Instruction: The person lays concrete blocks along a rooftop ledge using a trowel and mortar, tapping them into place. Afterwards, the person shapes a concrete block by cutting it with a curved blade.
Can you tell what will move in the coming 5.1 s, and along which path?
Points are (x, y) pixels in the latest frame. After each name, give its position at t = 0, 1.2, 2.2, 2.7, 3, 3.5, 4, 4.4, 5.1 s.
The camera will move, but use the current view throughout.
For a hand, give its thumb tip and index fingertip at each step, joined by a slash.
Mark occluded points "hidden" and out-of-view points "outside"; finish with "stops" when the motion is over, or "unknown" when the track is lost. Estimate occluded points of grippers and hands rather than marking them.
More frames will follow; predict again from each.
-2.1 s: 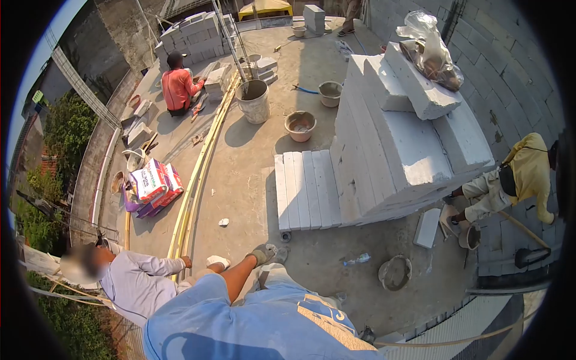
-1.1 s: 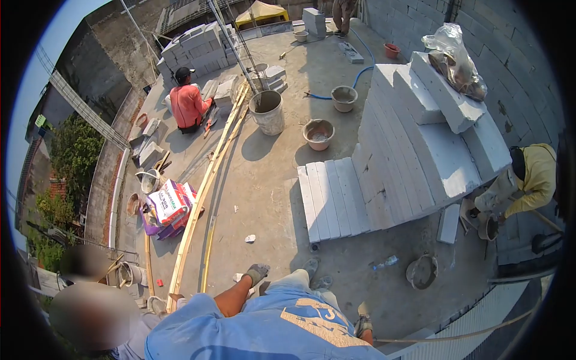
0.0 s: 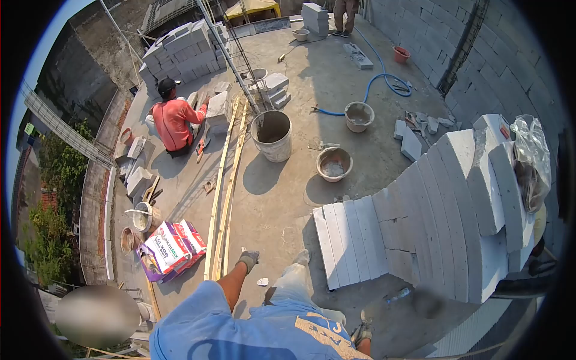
long white concrete block: (325, 248) (321, 244) (318, 257) (327, 290) (350, 326) outside (444, 345) (474, 325) (496, 311)
steel trowel with wooden handle: (364, 319) (330, 302) (332, 325) (311, 355) outside outside outside outside outside
left hand: (256, 259)/(257, 257) (327, 237)/(313, 239) (322, 249)/(308, 252) (328, 278)/(325, 282) (359, 318)/(351, 320) outside (454, 342)/(451, 332) (482, 322)/(479, 315) (502, 310)/(499, 301)
right hand: (363, 320)/(360, 322) (327, 308)/(326, 310) (331, 330)/(330, 332) (302, 356)/(298, 357) outside outside outside outside outside

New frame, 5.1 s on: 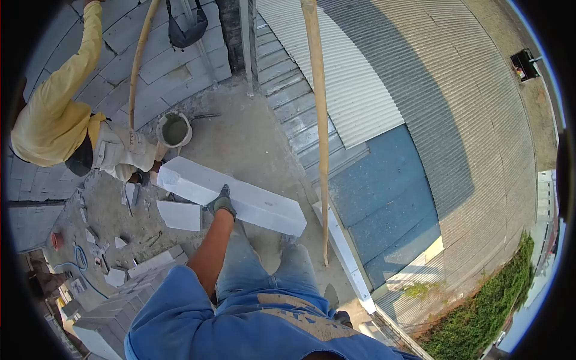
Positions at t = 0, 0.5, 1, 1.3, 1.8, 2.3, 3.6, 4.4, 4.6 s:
long white concrete block: (232, 196) (244, 157) (273, 160) (276, 166) (283, 166) (282, 163) (289, 163) stops
steel trowel with wooden handle: (331, 298) (285, 252) (296, 212) (304, 229) (287, 227) (287, 223) stops
left hand: (227, 186)/(209, 200) (249, 156)/(231, 163) (276, 154)/(258, 160) (279, 156)/(265, 161) (285, 152)/(281, 156) (257, 110)/(257, 113) (268, 114)/(270, 118) stops
right hand: (329, 312)/(331, 319) (270, 257)/(270, 265) (282, 209)/(284, 214) (288, 221)/(287, 225) (281, 223)/(284, 230) (300, 199)/(303, 199) (307, 195)/(306, 194) stops

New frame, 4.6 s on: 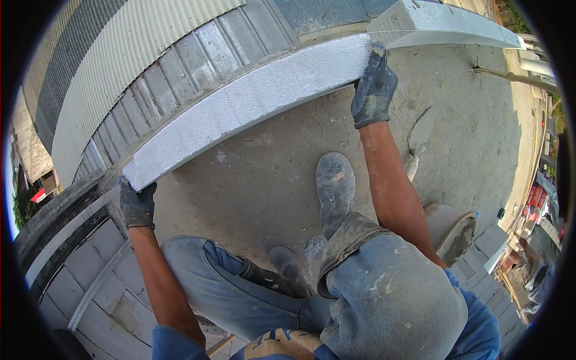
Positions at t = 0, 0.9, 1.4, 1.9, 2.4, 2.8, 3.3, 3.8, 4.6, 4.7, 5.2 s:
long white concrete block: (245, 101) (220, 115) (211, 120) (217, 118) (215, 118) (224, 116) (216, 119) (251, 101) (229, 108) (224, 110) (267, 141)
left hand: (124, 176)/(136, 165) (121, 178)/(131, 167) (118, 176)/(130, 166) (107, 197)/(126, 178) (115, 185)/(121, 161) (104, 189)/(113, 161) (111, 203)/(124, 184) (108, 176)/(124, 157) (106, 183)/(125, 160) (105, 185)/(124, 159) (131, 195)/(143, 177)
right hand: (377, 47)/(363, 59) (376, 51)/(374, 46) (376, 49)/(372, 45) (405, 75)/(389, 58) (385, 72)/(377, 56) unknown

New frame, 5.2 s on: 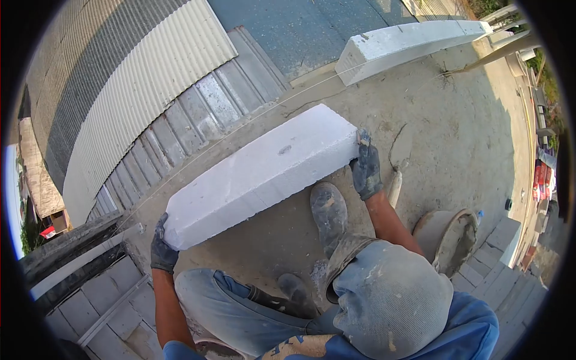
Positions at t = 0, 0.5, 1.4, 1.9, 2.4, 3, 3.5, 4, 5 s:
long white concrete block: (261, 176) (282, 188) (458, 249) (516, 263) (533, 228) (520, 214) (517, 228) (516, 226) (523, 226)
steel trowel with wooden handle: (400, 153) (400, 153) (413, 167) (464, 287) (518, 247) (503, 290) (483, 307) (433, 289) (441, 299)
shallow bucket of mortar: (446, 241) (446, 241) (446, 241) (446, 241) (484, 271) (475, 300) (465, 301) (451, 287) (451, 287)
left hand: (153, 227)/(163, 213) (158, 243)/(164, 225) unknown
right hand: (363, 138)/(352, 130) (369, 140)/(364, 150) (408, 215)/(411, 213) (455, 304)/(454, 301) (511, 280)/(508, 278) (491, 308)/(488, 309) (470, 321)/(466, 323) (419, 300)/(421, 306) (434, 318)/(428, 307)

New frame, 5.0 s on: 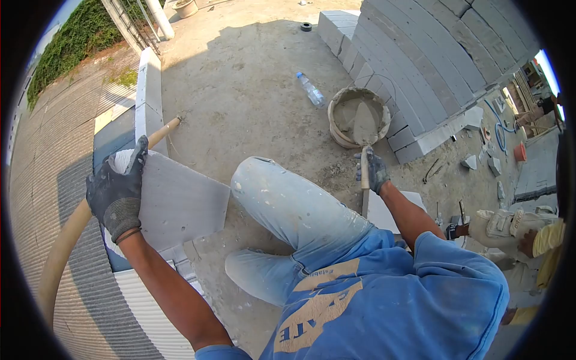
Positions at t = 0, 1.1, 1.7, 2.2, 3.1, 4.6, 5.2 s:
long white concrete block: (176, 200) (177, 168) (175, 176) (184, 165) (189, 160) stops
steel trowel with wooden handle: (364, 131) (179, 92) (138, 47) (197, 131) (191, 110) (189, 121) (173, 68)
left hand: (137, 152)/(108, 160) (132, 159)/(129, 156) (133, 161)/(130, 161) (141, 157)/(135, 153) (158, 169)/(149, 159) stops
right hand: (369, 152)/(357, 160) (237, 130)/(231, 117) (224, 111)/(206, 89) (243, 148)/(239, 139) (254, 136)/(236, 120) (254, 142)/(241, 132) (238, 125)/(233, 116)

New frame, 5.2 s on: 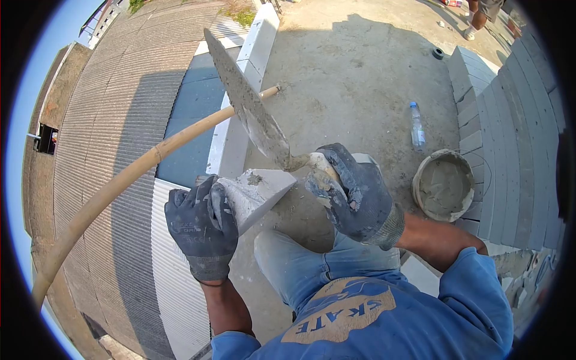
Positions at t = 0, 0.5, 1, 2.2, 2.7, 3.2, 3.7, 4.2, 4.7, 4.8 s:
long white concrete block: (254, 196) (254, 201) (251, 197) (276, 207) (265, 188) (253, 167) (240, 144) (231, 119) (269, 84) (273, 79)
steel trowel with wooden handle: (256, 115) (261, 158) (250, 147) (436, 218) (439, 217) (439, 217) hidden hidden hidden hidden
left hand: (219, 198)/(213, 183) (218, 196)/(212, 181) (213, 191)/(210, 176) (193, 157)/(179, 153) unknown
right hand: (313, 196)/(315, 174) (311, 194)/(314, 179) (303, 181)/(306, 165) (428, 208)/(429, 209) unknown

